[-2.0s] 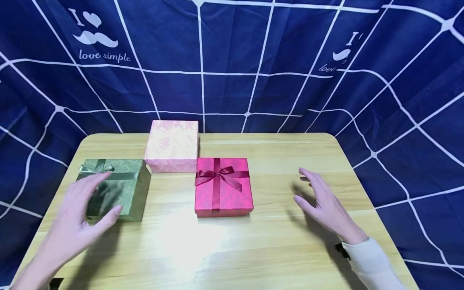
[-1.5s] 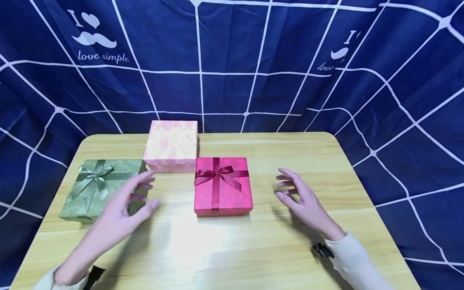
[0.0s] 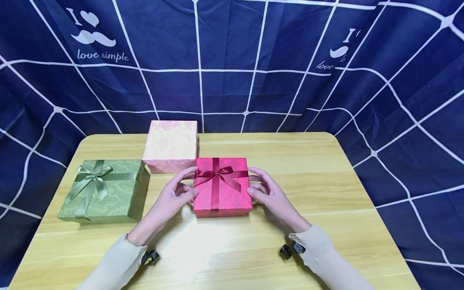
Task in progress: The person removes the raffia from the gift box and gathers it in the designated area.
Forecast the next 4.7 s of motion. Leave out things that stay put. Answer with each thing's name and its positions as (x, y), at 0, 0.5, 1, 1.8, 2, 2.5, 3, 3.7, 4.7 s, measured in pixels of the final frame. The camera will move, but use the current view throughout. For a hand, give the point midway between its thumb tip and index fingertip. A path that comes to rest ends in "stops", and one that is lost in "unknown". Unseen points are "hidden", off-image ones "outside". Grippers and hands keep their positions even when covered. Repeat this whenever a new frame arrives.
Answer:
red gift box lid with bow: (223, 184) (223, 184) (223, 184) (224, 181) (223, 180) (225, 178) (226, 177) (233, 192) (230, 241)
left hand: (203, 180) (204, 180) (204, 179) (204, 177) (204, 177) (203, 175) (201, 179) (205, 203) (198, 233)
right hand: (255, 179) (255, 179) (255, 178) (257, 176) (257, 176) (258, 174) (262, 176) (270, 200) (267, 234)

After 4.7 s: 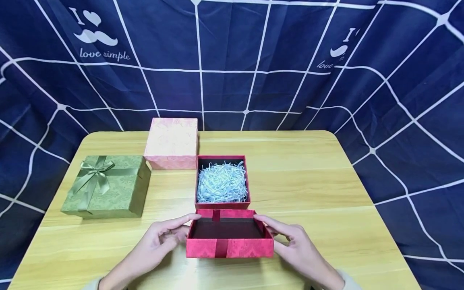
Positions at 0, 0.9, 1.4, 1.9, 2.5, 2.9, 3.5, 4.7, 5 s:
red gift box lid with bow: (228, 234) (225, 244) stops
bunch of light blue raffia: (222, 183) (222, 183) (222, 183) (222, 183) (222, 183) (222, 183) (222, 183) (212, 184) (212, 184)
left hand: (197, 226) (206, 246) (205, 248) (206, 248) (190, 222) (194, 196) (209, 180) stops
right hand: (266, 229) (257, 239) (252, 238) (252, 239) (266, 219) (266, 189) (229, 174) (214, 184) (215, 184)

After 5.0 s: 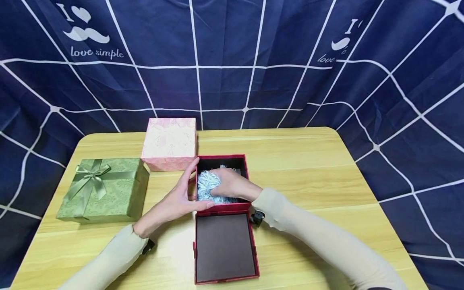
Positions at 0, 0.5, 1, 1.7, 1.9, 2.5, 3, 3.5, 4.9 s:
bunch of light blue raffia: (212, 185) (217, 181) (222, 174) (231, 155) (241, 145) (267, 133) (283, 128) (292, 132) (285, 139)
right hand: (215, 185) (220, 178) (230, 164) (245, 142) (255, 134) (280, 124) (295, 119) (304, 123) (293, 127)

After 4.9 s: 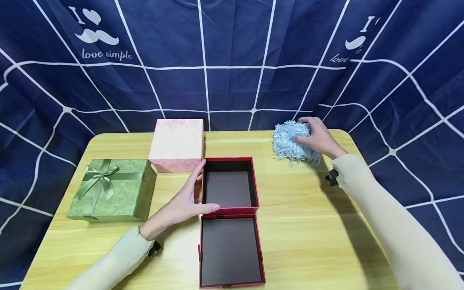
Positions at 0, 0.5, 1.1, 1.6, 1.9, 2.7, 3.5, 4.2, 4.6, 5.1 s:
left hand: (218, 182) (218, 183) (205, 188) (181, 184) (161, 166) (149, 136) (156, 133) (161, 138) (169, 146) (168, 144)
right hand: (303, 129) (311, 130) (315, 130) (297, 138) (278, 145) (235, 145) (210, 135) (205, 137) (200, 148) (201, 147)

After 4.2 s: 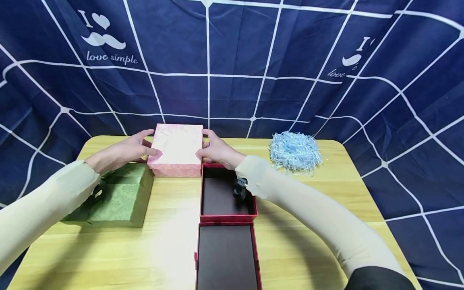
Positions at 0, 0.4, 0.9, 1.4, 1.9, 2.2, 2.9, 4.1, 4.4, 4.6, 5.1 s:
pale pink gift box lid: (177, 145) (177, 144) (176, 142) (176, 136) (174, 133) (171, 133) (167, 145) (159, 182) (161, 188) (161, 193) (165, 197)
left hand: (161, 142) (168, 150) (168, 147) (166, 139) (160, 134) (155, 134) (144, 145) (137, 172) (140, 180) (139, 183) (145, 194)
right hand: (205, 142) (199, 153) (200, 152) (204, 145) (204, 138) (202, 140) (203, 148) (202, 181) (198, 185) (194, 198) (198, 226)

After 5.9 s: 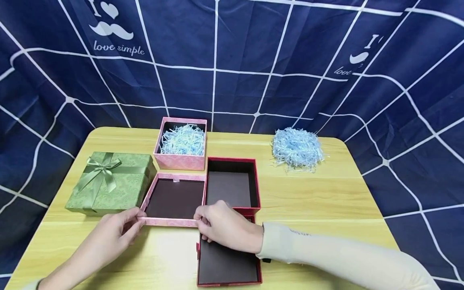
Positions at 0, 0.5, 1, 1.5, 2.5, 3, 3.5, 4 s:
left hand: (151, 224) (157, 226) (158, 224) (162, 220) (150, 150) (162, 139) (164, 140) (176, 139)
right hand: (203, 227) (202, 229) (198, 228) (192, 228) (203, 160) (195, 133) (190, 126) (181, 129)

